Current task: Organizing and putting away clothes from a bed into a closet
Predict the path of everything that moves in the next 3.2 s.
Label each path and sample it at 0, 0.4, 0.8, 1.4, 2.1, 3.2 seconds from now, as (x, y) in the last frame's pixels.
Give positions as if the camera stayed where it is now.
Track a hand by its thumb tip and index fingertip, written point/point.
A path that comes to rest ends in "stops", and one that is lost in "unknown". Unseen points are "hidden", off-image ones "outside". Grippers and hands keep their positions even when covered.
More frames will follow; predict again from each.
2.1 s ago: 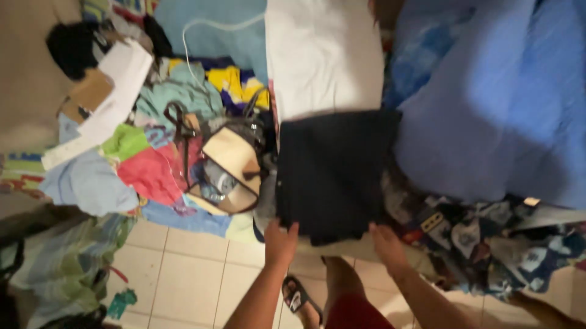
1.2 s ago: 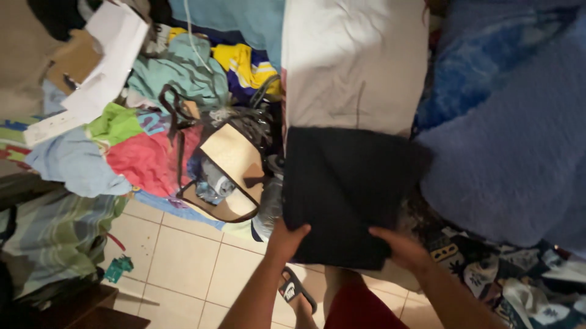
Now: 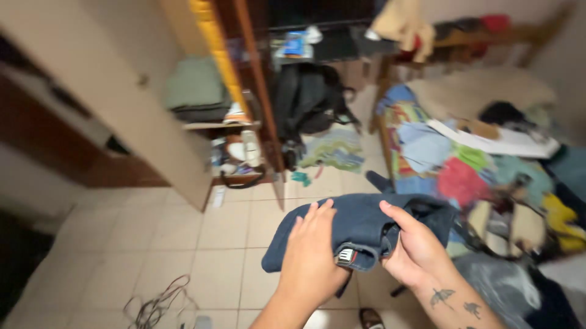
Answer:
folded dark blue jeans: (359, 228) (263, 206) (183, 170) (165, 129) (189, 59) (131, 52)
left hand: (349, 262)/(336, 213) (230, 227)/(242, 199) (169, 156)/(181, 153) (134, 104)/(150, 101) (181, 148)/(180, 149) (70, 153)/(81, 152)
right hand: (381, 206)/(363, 205) (281, 185)/(270, 189) (235, 166)/(217, 109) (204, 136)/(209, 129) (191, 26)/(195, 30) (118, 84)/(116, 77)

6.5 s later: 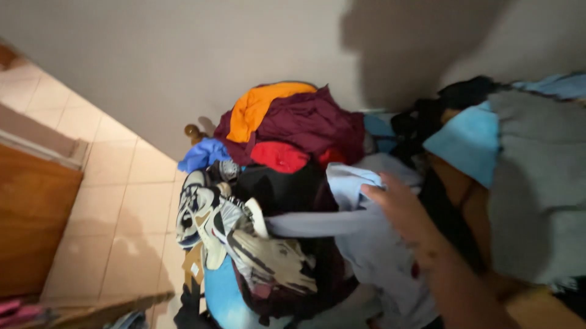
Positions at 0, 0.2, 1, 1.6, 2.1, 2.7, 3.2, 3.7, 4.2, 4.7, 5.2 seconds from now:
light blue York hoodie: (380, 238) (400, 261) outside hidden hidden hidden hidden hidden hidden outside outside
right hand: (363, 187)/(373, 177) (431, 210)/(441, 191) unknown

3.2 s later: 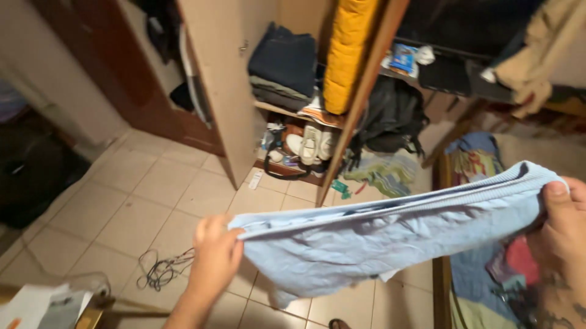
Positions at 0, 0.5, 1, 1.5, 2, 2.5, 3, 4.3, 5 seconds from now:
light blue York hoodie: (375, 242) (461, 286) outside outside outside outside outside outside outside
left hand: (241, 244)/(246, 236) (296, 204)/(294, 176) (364, 249)/(375, 263) outside (571, 316)/(563, 297) outside outside outside outside
right hand: (555, 186)/(547, 182) outside outside outside unknown

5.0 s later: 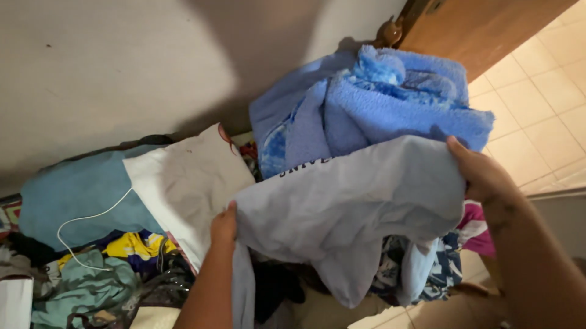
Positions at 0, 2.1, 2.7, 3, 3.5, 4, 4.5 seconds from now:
light blue York hoodie: (348, 212) (341, 263) outside outside outside outside (87, 252)
left hand: (234, 203)/(232, 215) (137, 214)/(157, 209) outside outside outside outside outside
right hand: (450, 138)/(446, 159) (533, 150)/(560, 157) outside/(251, 319) (319, 232)/(310, 218) outside/(76, 259) outside (211, 116)/(180, 68)

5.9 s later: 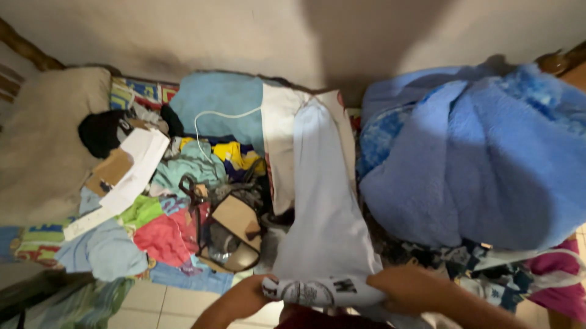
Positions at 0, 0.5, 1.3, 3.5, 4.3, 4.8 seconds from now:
light blue York hoodie: (325, 233) (315, 186) (325, 182) hidden hidden hidden
left hand: (278, 294)/(279, 295) (279, 187)/(267, 194) (300, 218)/(295, 211) unknown
right hand: (386, 304)/(376, 294) (336, 138)/(336, 127) (356, 211)/(354, 222) outside outside outside

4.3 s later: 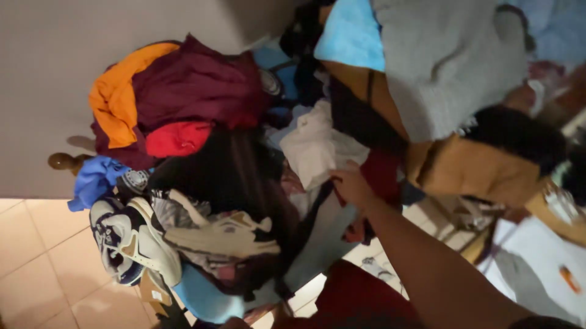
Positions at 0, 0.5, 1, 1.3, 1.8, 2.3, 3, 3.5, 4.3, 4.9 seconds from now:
white garment: (319, 148) (329, 128) (381, 215) outside outside hidden outside outside outside outside
right hand: (336, 180)/(328, 173) (336, 143)/(335, 144) (513, 327)/(526, 205) outside outside outside outside outside outside outside

